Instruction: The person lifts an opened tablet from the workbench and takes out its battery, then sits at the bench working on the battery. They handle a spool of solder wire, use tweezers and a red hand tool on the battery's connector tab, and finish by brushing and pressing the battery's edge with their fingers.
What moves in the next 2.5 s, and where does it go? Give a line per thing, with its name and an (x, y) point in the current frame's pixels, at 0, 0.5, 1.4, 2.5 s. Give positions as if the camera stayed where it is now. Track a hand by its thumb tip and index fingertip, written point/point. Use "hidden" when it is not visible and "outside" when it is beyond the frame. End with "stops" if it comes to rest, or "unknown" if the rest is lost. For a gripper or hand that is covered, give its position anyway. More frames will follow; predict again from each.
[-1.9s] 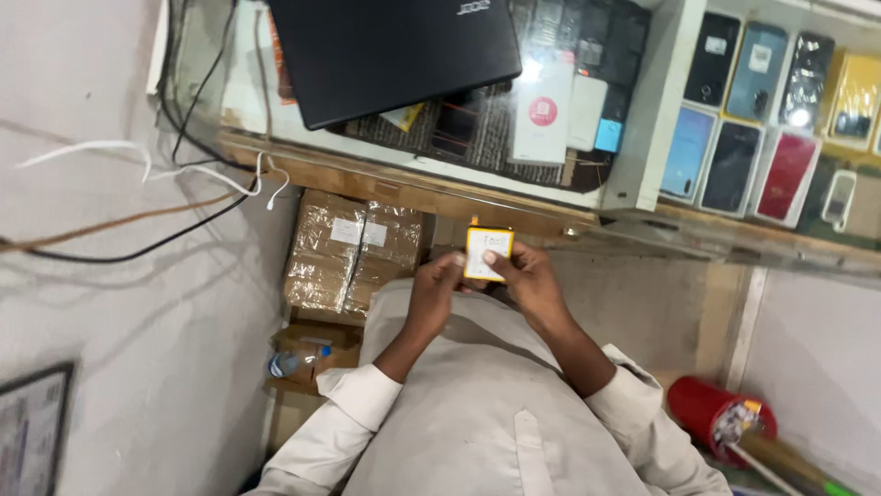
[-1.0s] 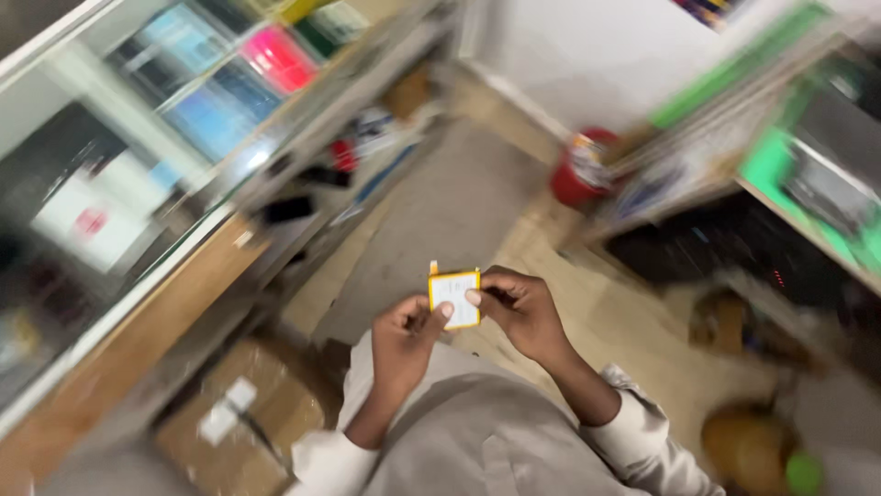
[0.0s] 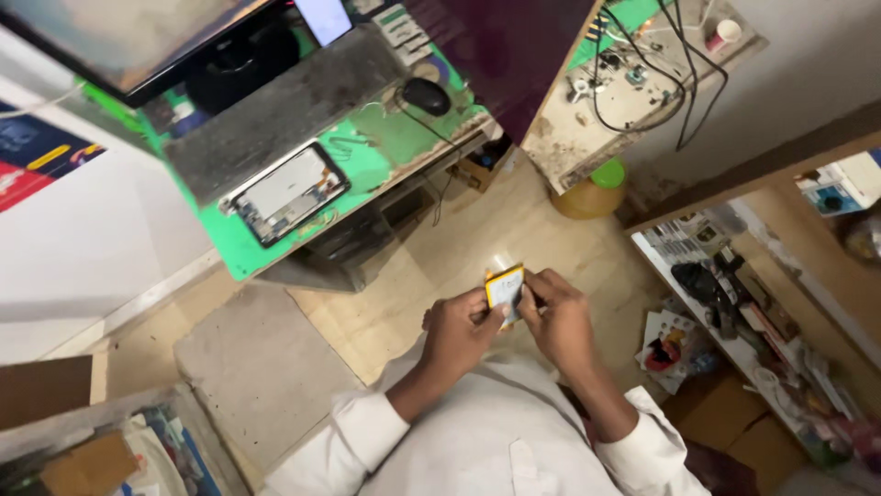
yellow-edged phone battery: (505, 293) (535, 280) (579, 254) (572, 177)
left hand: (504, 308)/(503, 300) (537, 282)/(539, 274) (604, 255)/(595, 230) (590, 159)/(589, 155)
right hand: (519, 287)/(515, 266) (578, 297)/(585, 282) (625, 327)/(630, 332) (651, 221)/(663, 226)

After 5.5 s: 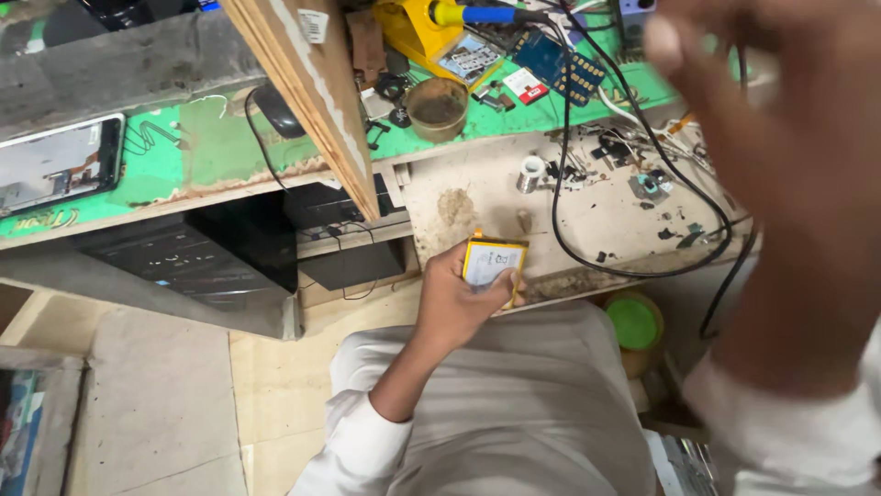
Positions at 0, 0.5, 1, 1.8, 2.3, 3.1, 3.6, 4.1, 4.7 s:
yellow-edged phone battery: (493, 270) (513, 254) (526, 214) (399, 309) (401, 348) (388, 390) (406, 400) (409, 479) (427, 433)
stained wooden pull-out tray: (592, 214) (592, 214) (592, 214) (592, 214) (592, 214) (612, 210) (601, 207) (634, 257) (621, 258)
left hand: (514, 272)/(515, 259) (521, 254)/(515, 238) (531, 216)/(526, 210) (399, 311)/(393, 290) (390, 329)/(396, 322) (410, 314)/(422, 326) (429, 330)/(436, 358) (445, 411)/(459, 426) (448, 381)/(457, 393)
right hand: (668, 45)/(668, 3) (546, 249)/(541, 241) (526, 194)/(531, 196) (551, 270)/(546, 280) (688, 346)/(672, 371) (837, 191)/(800, 180) (844, 213)/(819, 221) outside/(858, 292) (629, 320)/(642, 261)

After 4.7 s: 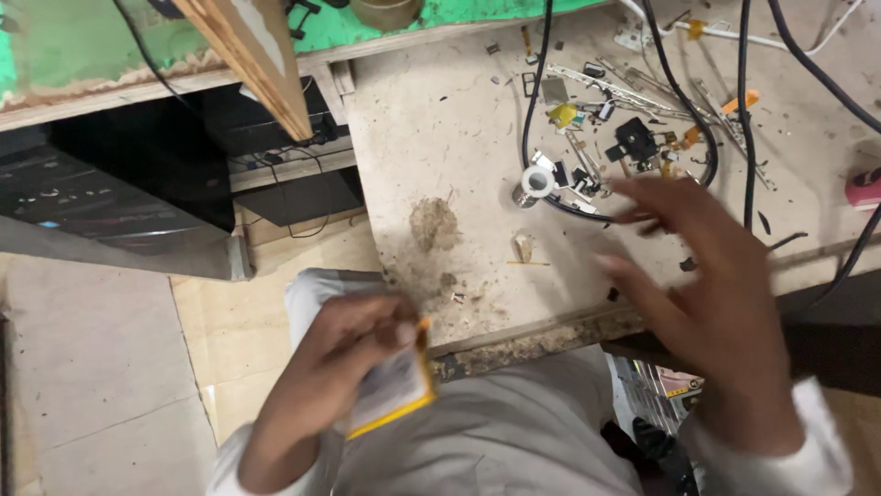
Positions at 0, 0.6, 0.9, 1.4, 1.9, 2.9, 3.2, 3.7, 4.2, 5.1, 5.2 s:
yellow-edged phone battery: (391, 386) (444, 273) (447, 247) (444, 227) (449, 228) (425, 205) (432, 210) (429, 194) (430, 205) (421, 212) (418, 211)
spool of solder wire: (533, 186) (500, 175) (494, 176) (494, 176) (494, 176) (485, 172) (487, 181) (490, 172) (501, 176) (495, 185) (493, 185)
small crumpled beige scrap: (523, 247) (523, 247) (533, 248) (519, 47) hidden hidden hidden hidden hidden hidden hidden
left hand: (412, 330)/(422, 341) (423, 237)/(434, 242) (430, 206)/(440, 203) (432, 193)/(437, 195) (452, 193)/(444, 190) (469, 190)/(460, 152) (463, 194)/(470, 158) (498, 204)/(465, 142) (493, 201)/(458, 149) (478, 211)/(457, 165) (479, 213)/(456, 168)
right hand: (611, 258)/(632, 193) (491, 199)/(479, 143) (535, 266)/(546, 239) (525, 61)/(530, 41) unknown

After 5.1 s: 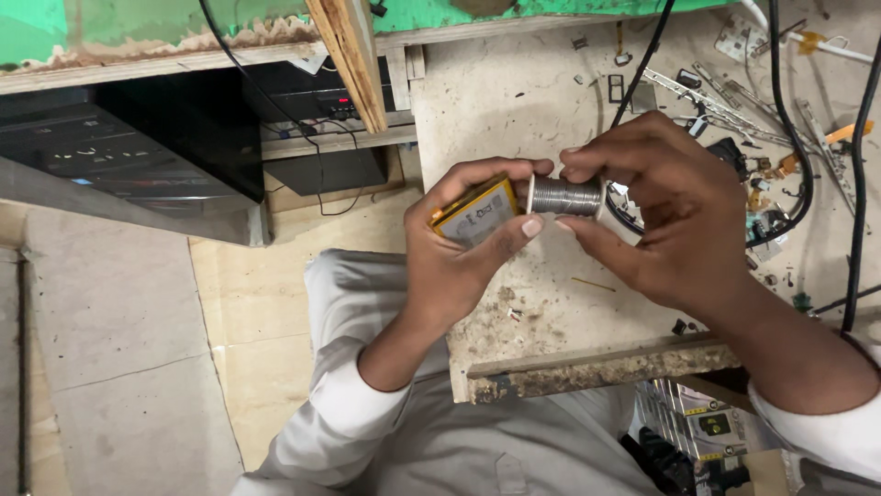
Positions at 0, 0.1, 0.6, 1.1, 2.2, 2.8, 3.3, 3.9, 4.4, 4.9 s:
yellow-edged phone battery: (476, 214) (474, 213) (482, 220) (488, 225) (498, 223) (495, 213) (473, 208) (469, 248) (524, 312) (543, 328)
spool of solder wire: (566, 197) (564, 197) (561, 201) (557, 216) (552, 173) (546, 157) (579, 159) (540, 184) stops
left hand: (539, 220)/(522, 168) (540, 222)/(522, 171) (546, 228)/(525, 169) (548, 233)/(534, 178) (504, 191)/(531, 161) (513, 182)/(530, 152) (499, 186)/(496, 137) (478, 219)/(487, 189) (548, 295)/(556, 282) (552, 292)/(560, 301)
right hand: (559, 221)/(573, 157) (565, 226)/(574, 165) (560, 218)/(562, 184) (573, 208)/(571, 194) (583, 185)/(586, 169) (618, 178)/(640, 113) (557, 187)/(561, 137) (630, 360)/(720, 340) (636, 495)/outside (606, 316)/(626, 287)

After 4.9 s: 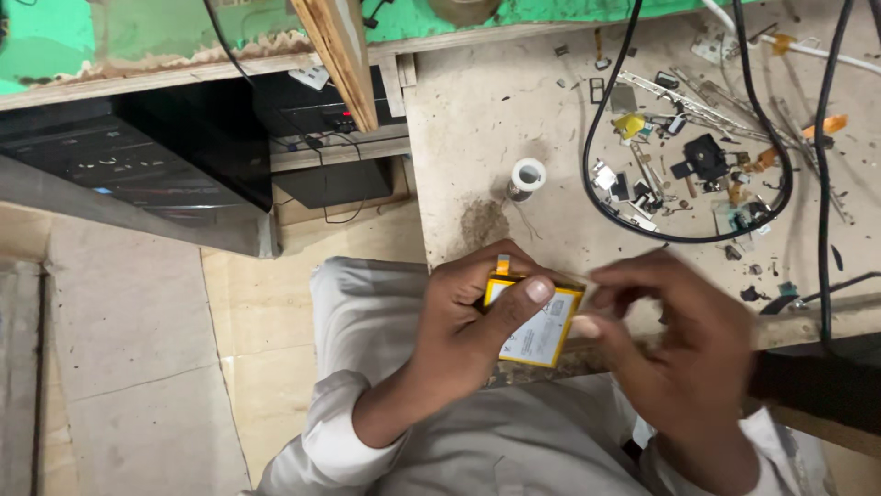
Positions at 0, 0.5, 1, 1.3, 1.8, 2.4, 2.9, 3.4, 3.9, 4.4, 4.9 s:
yellow-edged phone battery: (533, 320) (546, 321) (553, 330) (551, 339) (547, 341) (514, 333) (515, 348) (501, 344) (507, 318) (530, 308) (605, 265)
left hand: (540, 284)/(550, 294) (544, 287)/(570, 276) (542, 298)/(561, 290) (543, 301)/(556, 299) (544, 313)/(555, 300) (504, 289)/(522, 299) (500, 301)/(521, 314) (484, 294)/(507, 305) (491, 276)/(513, 288) (524, 266)/(545, 281) (606, 170)/(609, 221)
right hand: (594, 307)/(613, 279) (582, 301)/(591, 288) (586, 314)/(600, 305) (587, 325)/(602, 316) (587, 320)/(598, 311) (567, 333)/(567, 319) (619, 339)/(622, 341) outside/(680, 490) (589, 390)/(601, 388) (587, 279)/(593, 263) (770, 177)/(782, 153)

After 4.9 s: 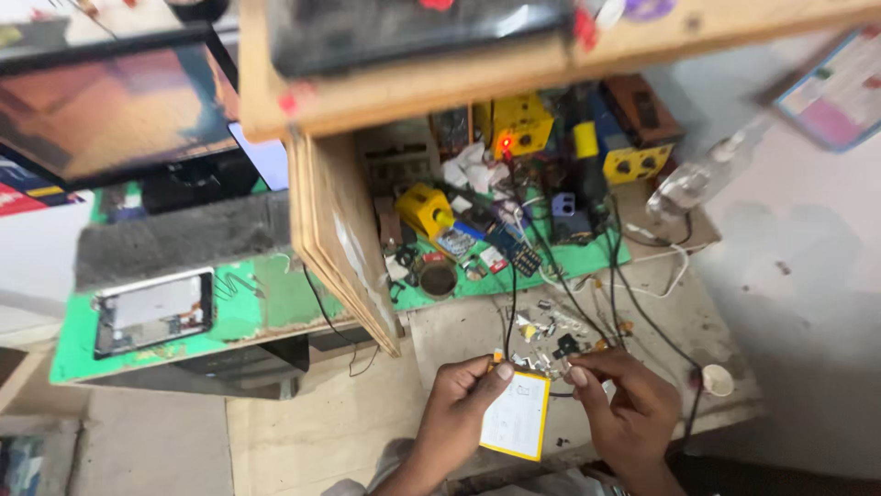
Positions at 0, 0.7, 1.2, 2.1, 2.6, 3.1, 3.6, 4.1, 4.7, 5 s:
yellow-edged phone battery: (515, 413) (525, 400) (493, 387) (518, 423) (509, 410) (518, 407) (509, 416) (501, 419) (515, 463) (507, 454)
metal tweezers: hidden (578, 39) (656, 12) (510, 327) (491, 324) (494, 334) (487, 336) (476, 339) (473, 349) (472, 347)
slim metal blade tool: hidden hidden (601, 9) (607, 38) (607, 55) (548, 304) (526, 335) (516, 339) stops
long red hand tool: hidden outside outside outside outside outside outside outside (529, 364) (514, 400)
left hand: (508, 367)/(517, 388) (519, 370)/(528, 375) (481, 348)/(490, 354) (515, 381)/(529, 388) (505, 366)/(517, 378) (511, 365)/(538, 362) (502, 376)/(521, 384) (492, 380)/(508, 388) (461, 407)/(487, 429) (460, 394)/(484, 414)
right hand: (574, 370)/(577, 359) (594, 58)/(600, 37) (654, 29)/(682, 1) (631, 71)/(632, 30) (632, 105)/(653, 89) (568, 293)/(570, 285) (587, 206)/(610, 189) (627, 42)/(650, 30) (598, 402)/(607, 404) (613, 339)/(624, 332)

